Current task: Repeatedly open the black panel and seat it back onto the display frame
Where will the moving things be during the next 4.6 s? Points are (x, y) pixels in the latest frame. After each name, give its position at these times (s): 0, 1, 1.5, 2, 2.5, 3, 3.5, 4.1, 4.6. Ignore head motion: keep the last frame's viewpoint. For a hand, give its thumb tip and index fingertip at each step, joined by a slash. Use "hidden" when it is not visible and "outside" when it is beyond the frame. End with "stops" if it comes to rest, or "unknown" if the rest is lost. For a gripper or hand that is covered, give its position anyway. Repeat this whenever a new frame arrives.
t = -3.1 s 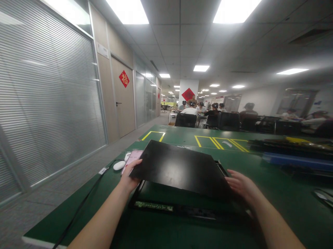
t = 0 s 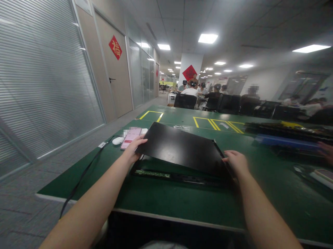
left hand: (148, 141)/(150, 135) (150, 143)/(151, 137) (151, 144)/(152, 139) (151, 145)/(153, 139) (151, 146)/(151, 139) (151, 146)/(153, 140) (151, 145)/(151, 139) (150, 142)/(150, 139) (149, 148)/(150, 147)

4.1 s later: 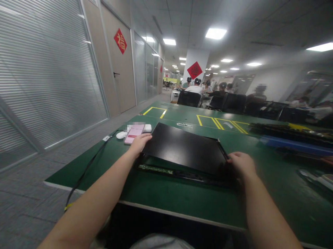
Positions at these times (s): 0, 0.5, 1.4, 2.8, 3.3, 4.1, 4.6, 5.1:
left hand: (153, 137)/(153, 135) (152, 143)/(152, 142) (151, 146)/(151, 148) (171, 166)/(173, 161) (166, 168)/(170, 163) (155, 161)/(156, 144) (157, 167)/(164, 150) (158, 167)/(163, 158)

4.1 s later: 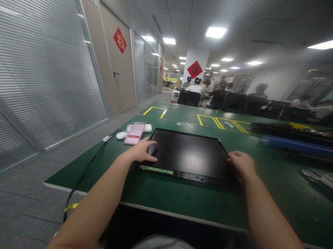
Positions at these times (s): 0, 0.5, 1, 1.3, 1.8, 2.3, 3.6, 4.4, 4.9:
left hand: (156, 161)/(156, 144) (158, 168)/(165, 150) (159, 168)/(164, 158) (160, 167)/(162, 163) (150, 146)/(152, 141) (146, 148)/(153, 142) (150, 143)/(154, 138) (155, 142)/(154, 139) (153, 139)/(155, 134)

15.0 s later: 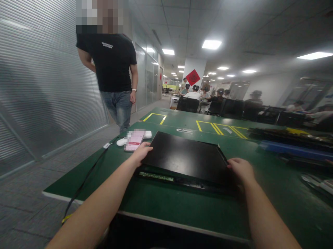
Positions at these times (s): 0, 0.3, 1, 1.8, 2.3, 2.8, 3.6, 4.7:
left hand: (155, 147)/(153, 145) (155, 147)/(153, 144) (154, 147)/(154, 143) (153, 148)/(155, 143) (155, 147)/(156, 142) (154, 150)/(154, 147) (153, 154)/(153, 154) (153, 155)/(153, 154)

